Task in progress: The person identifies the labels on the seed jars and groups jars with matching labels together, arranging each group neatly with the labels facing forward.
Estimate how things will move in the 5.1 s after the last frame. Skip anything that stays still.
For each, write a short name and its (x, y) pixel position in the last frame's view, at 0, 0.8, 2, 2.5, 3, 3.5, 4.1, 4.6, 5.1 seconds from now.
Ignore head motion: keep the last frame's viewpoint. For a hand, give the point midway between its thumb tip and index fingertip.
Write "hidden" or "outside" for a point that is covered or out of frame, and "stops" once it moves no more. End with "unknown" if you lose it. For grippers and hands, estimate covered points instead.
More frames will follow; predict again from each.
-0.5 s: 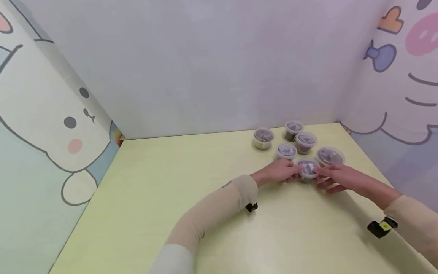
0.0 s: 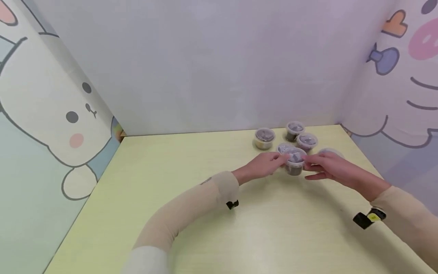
small seed jar with purple label: (295, 161) (251, 139) (233, 142) (231, 139) (234, 145) (235, 147) (234, 149) (235, 148) (233, 151)
left hand: (290, 162) (244, 138) (229, 133) (228, 131) (228, 137) (229, 141) (229, 144) (227, 143) (226, 146)
right hand: (307, 165) (262, 130) (238, 134) (236, 132) (241, 138) (241, 140) (241, 139) (243, 138) (239, 143)

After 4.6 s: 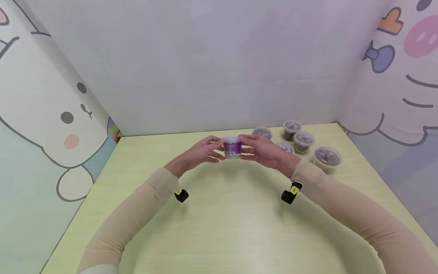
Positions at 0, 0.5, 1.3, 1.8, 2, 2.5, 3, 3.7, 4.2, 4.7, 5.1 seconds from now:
small seed jar with purple label: (232, 148) (229, 150) (223, 148) (201, 141) (197, 142) (192, 143) (188, 143) stops
left hand: (223, 142) (223, 146) (216, 142) (195, 135) (190, 137) (184, 137) (181, 140) stops
right hand: (240, 137) (236, 142) (229, 139) (208, 134) (202, 136) (196, 135) (192, 137) stops

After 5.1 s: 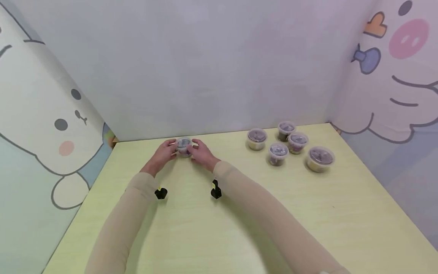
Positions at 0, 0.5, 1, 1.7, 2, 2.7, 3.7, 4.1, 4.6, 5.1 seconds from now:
left hand: (175, 141) (187, 133) (208, 131) (238, 129) (247, 129) (252, 132) (252, 134) (253, 135) (254, 135) (249, 133)
right hand: (188, 143) (202, 145) (218, 140) (252, 122) (261, 125) (264, 130) (263, 131) (264, 131) (264, 131) (260, 127)

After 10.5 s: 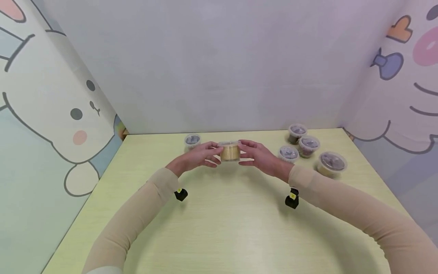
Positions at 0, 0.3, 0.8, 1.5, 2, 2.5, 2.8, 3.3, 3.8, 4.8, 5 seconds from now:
seed jar with yellow label: (230, 151) (230, 152) (230, 151) (229, 151) (228, 152) (225, 156) (215, 157) (193, 162) (189, 163) stops
left hand: (222, 150) (222, 151) (223, 149) (220, 148) (219, 148) (217, 151) (206, 156) (184, 154) (180, 157) stops
right hand: (239, 144) (237, 144) (237, 145) (238, 144) (235, 147) (231, 149) (220, 152) (194, 159) stops

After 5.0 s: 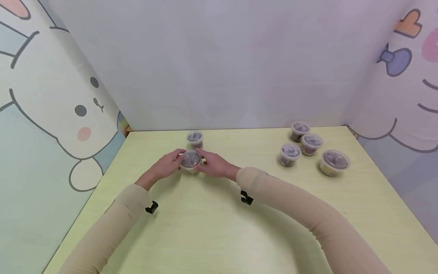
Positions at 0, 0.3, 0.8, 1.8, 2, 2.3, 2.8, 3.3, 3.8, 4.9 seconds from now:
small seed jar with purple label: (289, 155) (289, 155) (289, 155) (289, 155) (289, 155) (289, 155) (293, 154) (293, 155) (293, 154) (281, 150)
left hand: (183, 155) (183, 157) (182, 155) (248, 152) (262, 151) (282, 150) (288, 152) (288, 151) (289, 152) (277, 146)
right hand: (194, 158) (194, 160) (195, 161) (280, 143) (291, 143) (297, 144) (299, 152) (298, 150) (298, 150) (287, 146)

